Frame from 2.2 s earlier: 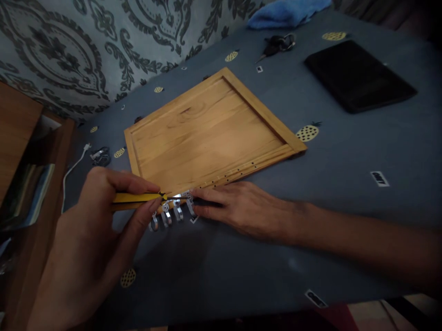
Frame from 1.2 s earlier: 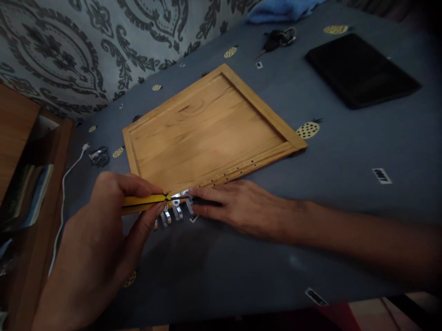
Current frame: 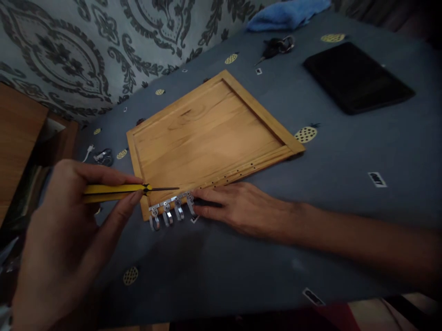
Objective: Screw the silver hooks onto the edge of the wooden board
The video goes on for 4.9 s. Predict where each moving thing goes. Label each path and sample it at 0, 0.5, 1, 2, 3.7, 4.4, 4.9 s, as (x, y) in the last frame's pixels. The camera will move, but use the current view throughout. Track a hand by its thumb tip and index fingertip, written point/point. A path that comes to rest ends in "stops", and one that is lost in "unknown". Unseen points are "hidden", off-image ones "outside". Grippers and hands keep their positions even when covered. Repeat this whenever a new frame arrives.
yellow-handled screwdriver: (152, 186) (144, 172) (164, 170) (177, 172) stops
right hand: (214, 211)/(192, 210) (216, 210)/(194, 211) (217, 206)/(192, 210) (208, 201)/(187, 207) (228, 167)/(220, 156) (227, 168)/(217, 157) unknown

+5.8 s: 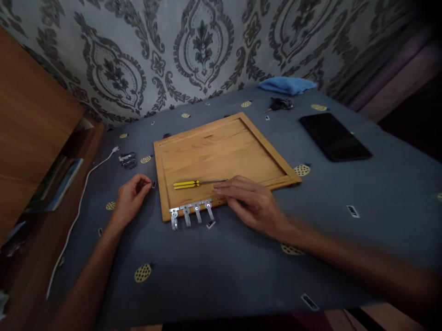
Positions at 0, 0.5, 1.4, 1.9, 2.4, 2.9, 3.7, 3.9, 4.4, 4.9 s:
left hand: (153, 184)/(151, 179) (152, 188)/(149, 188) (154, 188)/(149, 190) (183, 190)/(180, 193) (198, 189)/(199, 195) (216, 190)/(213, 194) (224, 198)/(224, 196) (225, 198)/(224, 196) (193, 190)/(189, 190) (160, 184)/(157, 178)
right hand: (229, 195)/(212, 195) (228, 200)/(214, 201) (230, 200)/(221, 206) (233, 198)/(224, 204) (234, 196)/(226, 204) (236, 192)/(225, 197) (239, 190)/(228, 197) (239, 190)/(228, 197) (235, 189)/(226, 196) (237, 190)/(223, 194)

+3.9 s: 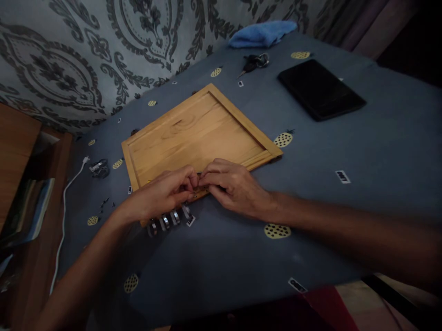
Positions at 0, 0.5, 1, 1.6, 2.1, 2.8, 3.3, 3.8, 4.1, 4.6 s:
silver hook: hidden hidden hidden hidden (99, 178) (103, 182) (109, 183) (134, 188) (139, 188) (175, 200)
left hand: (195, 193)/(195, 191) (159, 192)/(159, 191) (134, 189)/(132, 183) (106, 180)/(101, 175) (101, 177)/(94, 173) (101, 180)/(95, 175) (107, 183)/(106, 177) (127, 186)/(131, 179) (131, 185)/(134, 178) (166, 188)/(169, 182)
right hand: (210, 181)/(200, 190) (206, 180)/(198, 189) (206, 182)/(191, 190) (204, 186)/(195, 189) (205, 186)/(195, 189) (206, 185)/(195, 189) (205, 184)/(193, 191) (201, 186)/(184, 194) (195, 192)/(185, 196) (191, 205)/(181, 201)

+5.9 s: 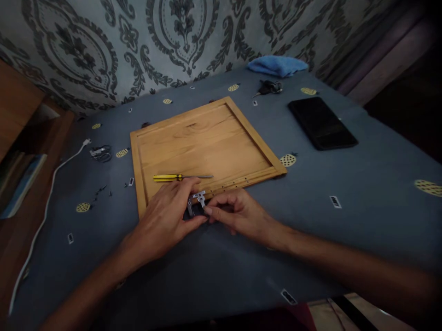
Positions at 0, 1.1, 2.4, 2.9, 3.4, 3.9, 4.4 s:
right hand: (202, 211)/(207, 222) (219, 214)/(203, 207) (224, 211)/(203, 205) stops

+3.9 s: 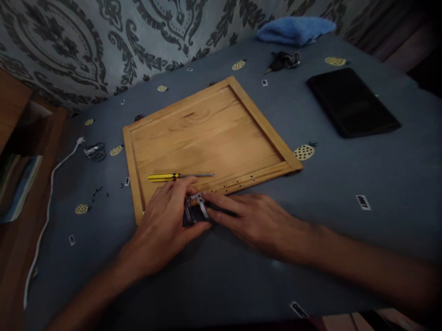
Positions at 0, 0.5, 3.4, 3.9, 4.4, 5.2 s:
left hand: (202, 219)/(199, 181) (201, 214)/(198, 183) (125, 190)/(121, 181) (127, 188)/(123, 186) (113, 182)/(114, 182) (199, 193)/(201, 199)

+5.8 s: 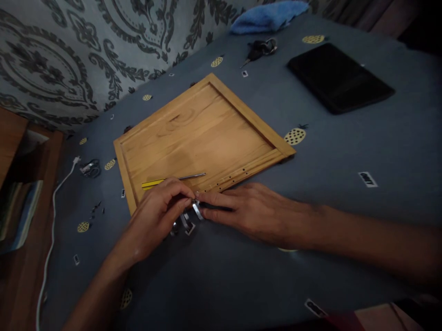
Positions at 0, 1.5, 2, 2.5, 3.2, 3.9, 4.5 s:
yellow-handled screwdriver: (173, 179) (173, 179) (173, 179) (173, 179) (171, 181) (132, 197) (156, 198)
left hand: (191, 196)/(196, 201) (199, 214)/(193, 190) (198, 216)/(190, 187) (199, 218)/(191, 187) (158, 189)/(163, 186) (132, 194)/(100, 163) (155, 195)/(145, 164)
right hand: (218, 210)/(203, 212) (218, 216)/(200, 215) (223, 214)/(198, 214) stops

